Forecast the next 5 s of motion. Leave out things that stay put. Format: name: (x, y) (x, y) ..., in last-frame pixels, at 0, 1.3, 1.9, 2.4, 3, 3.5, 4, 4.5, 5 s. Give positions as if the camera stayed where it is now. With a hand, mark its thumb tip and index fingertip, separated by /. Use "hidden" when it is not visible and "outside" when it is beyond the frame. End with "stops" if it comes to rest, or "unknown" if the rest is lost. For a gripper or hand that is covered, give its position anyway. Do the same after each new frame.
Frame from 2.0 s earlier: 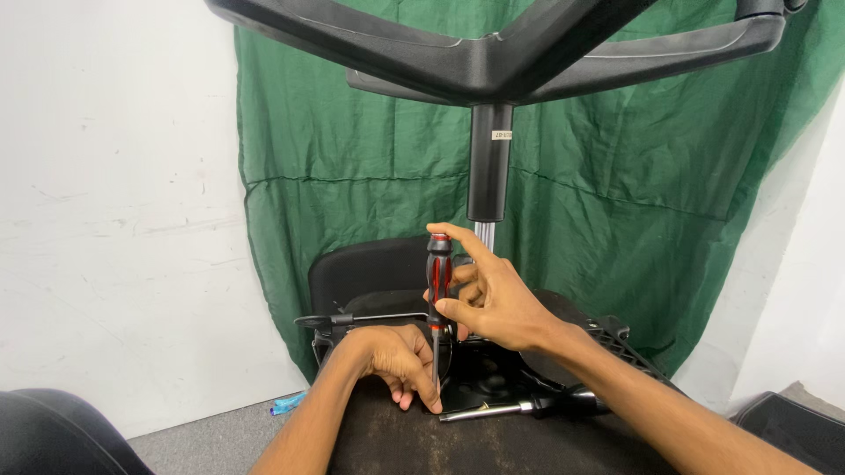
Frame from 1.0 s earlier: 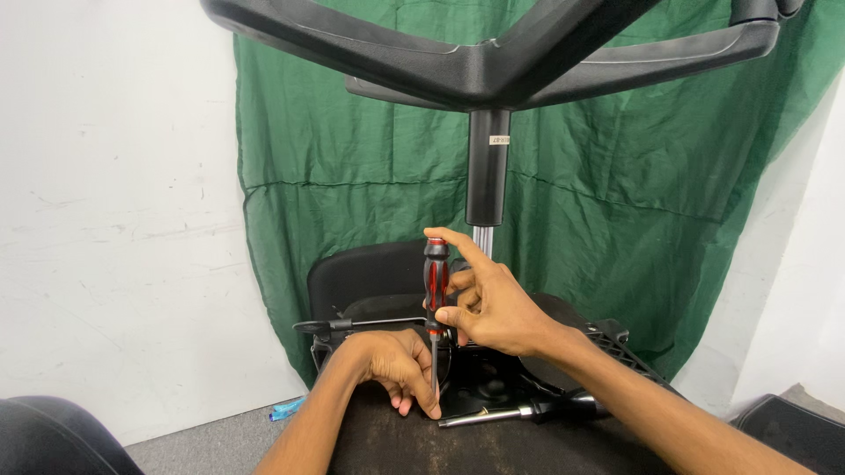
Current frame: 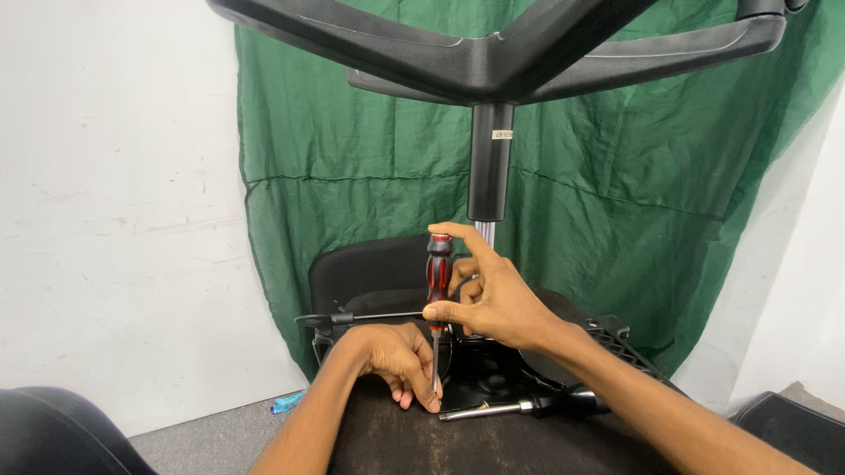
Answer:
right hand: (428, 314)/(432, 229) (432, 312)/(436, 230) (431, 305)/(437, 225) (434, 298)/(433, 226) (437, 296)/(436, 228) (428, 303)/(429, 233) (425, 307)/(428, 234) (433, 290)/(432, 228) (438, 292)/(429, 227)

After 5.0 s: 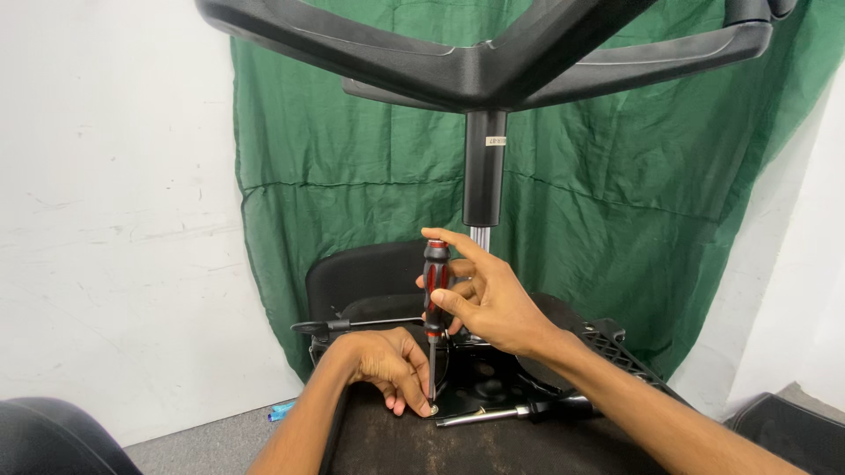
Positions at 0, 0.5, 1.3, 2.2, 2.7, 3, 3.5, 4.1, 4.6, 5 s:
right hand: (435, 296)/(425, 231) (425, 305)/(425, 230) (425, 322)/(427, 231) (422, 317)/(427, 235) (427, 316)/(423, 230) (420, 321)/(419, 233) (423, 322)/(418, 230) (423, 316)/(422, 229) (419, 319)/(416, 230) (416, 326)/(421, 232)

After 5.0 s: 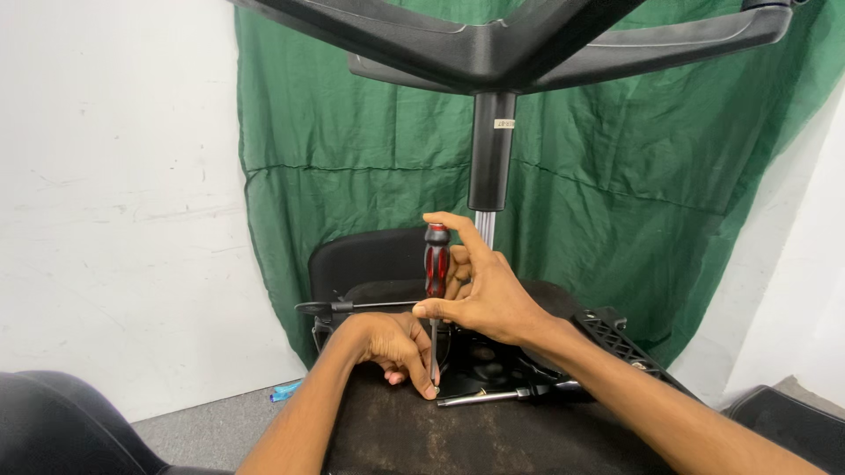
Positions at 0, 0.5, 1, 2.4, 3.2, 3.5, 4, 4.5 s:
red and black screwdriver: (436, 289) (436, 287) (430, 287) (434, 286) (432, 287) (439, 288) (488, 288) (499, 439)
left hand: (426, 393)/(424, 380) (427, 392)/(430, 381) (425, 393)/(429, 382) (420, 390)/(432, 385) (413, 369)/(421, 367) (414, 370)/(420, 367) (412, 330)/(414, 329) (413, 337)/(416, 337)
right hand: (419, 312)/(426, 218) (422, 308)/(423, 216) (421, 311)/(422, 218) (433, 296)/(424, 214) (433, 300)/(422, 216) (431, 302)/(436, 223) (493, 268)/(490, 234) (542, 441)/(549, 419)

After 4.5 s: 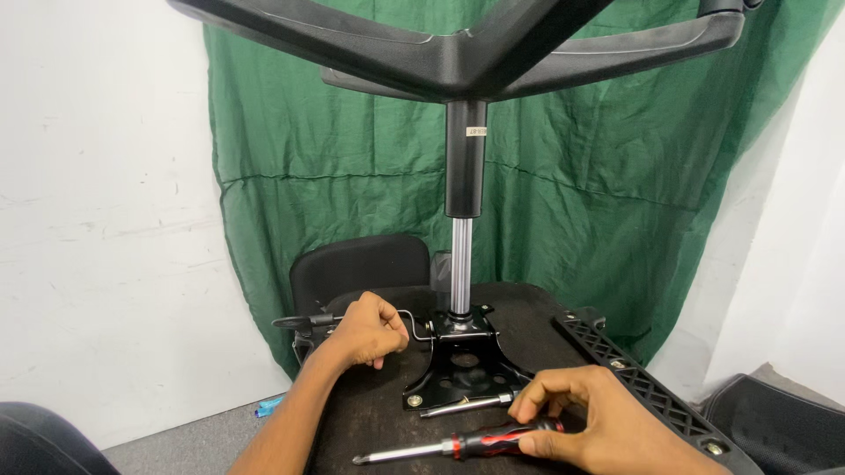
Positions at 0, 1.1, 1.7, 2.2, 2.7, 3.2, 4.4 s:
red and black screwdriver: (482, 445) (719, 365) (546, 360) (546, 349) stops
black-handled screwdriver: (515, 397) (552, 373) (450, 292) (497, 287) (542, 275) (557, 262) (381, 248)
brass screw: (463, 400) (463, 400) (463, 400) (463, 400) (486, 367) (509, 335) hidden
left hand: (397, 345)/(400, 345) (578, 398)/(544, 376) (484, 256)/(466, 260) (529, 263)/(482, 266) (472, 419)/(468, 390) (508, 329)/(495, 331) (318, 377)/(318, 363)
right hand: (524, 445)/(531, 422) (760, 381)/(752, 370) (568, 379)/(569, 350) (498, 291)/(493, 287) (544, 267)/(534, 262) (561, 251)/(551, 247) (390, 245)/(382, 232)

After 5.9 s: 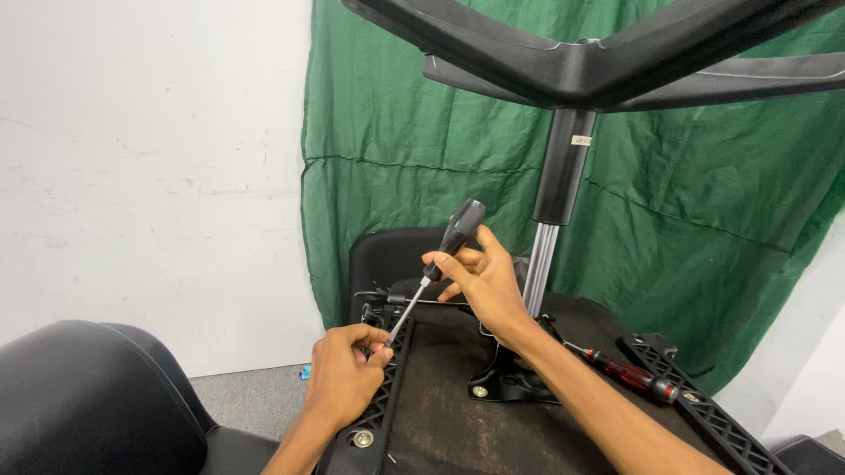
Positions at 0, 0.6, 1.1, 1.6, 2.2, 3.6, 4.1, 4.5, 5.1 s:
black-handled screwdriver: (438, 264) (442, 262) (442, 250) (422, 264) (409, 265) (395, 266) stops
right hand: (440, 253)/(448, 225) (445, 252)/(456, 219) (442, 237)/(454, 202) (424, 252)/(437, 231) (408, 253)/(420, 227) (391, 263)/(401, 181) stops

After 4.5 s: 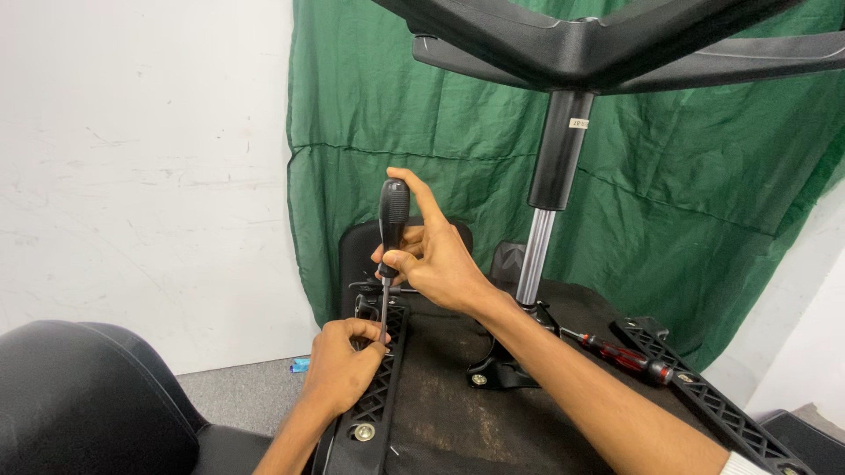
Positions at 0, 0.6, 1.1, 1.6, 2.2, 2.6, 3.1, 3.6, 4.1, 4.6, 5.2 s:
black-handled screwdriver: (389, 257) (395, 259) (400, 257) (397, 258) (395, 258) (407, 257) (403, 257) (396, 255) stops
left hand: (381, 344)/(385, 341) (380, 341)/(385, 337) (390, 334)/(394, 334) (385, 335)/(390, 334) (385, 335)/(387, 331) (386, 342)/(385, 329) (388, 344)/(387, 329) (388, 346)/(388, 332) (393, 348)/(385, 325) (391, 348)/(371, 316) (384, 334)/(383, 330)
right hand: (391, 258)/(399, 169) (394, 257)/(404, 168) (401, 254)/(412, 169) (393, 256)/(409, 170) (387, 255)/(405, 177) (399, 258)/(423, 174) (389, 262)/(420, 170) (388, 263)/(409, 168) (379, 270)/(398, 172) (380, 277)/(398, 173) (386, 271)/(404, 174)

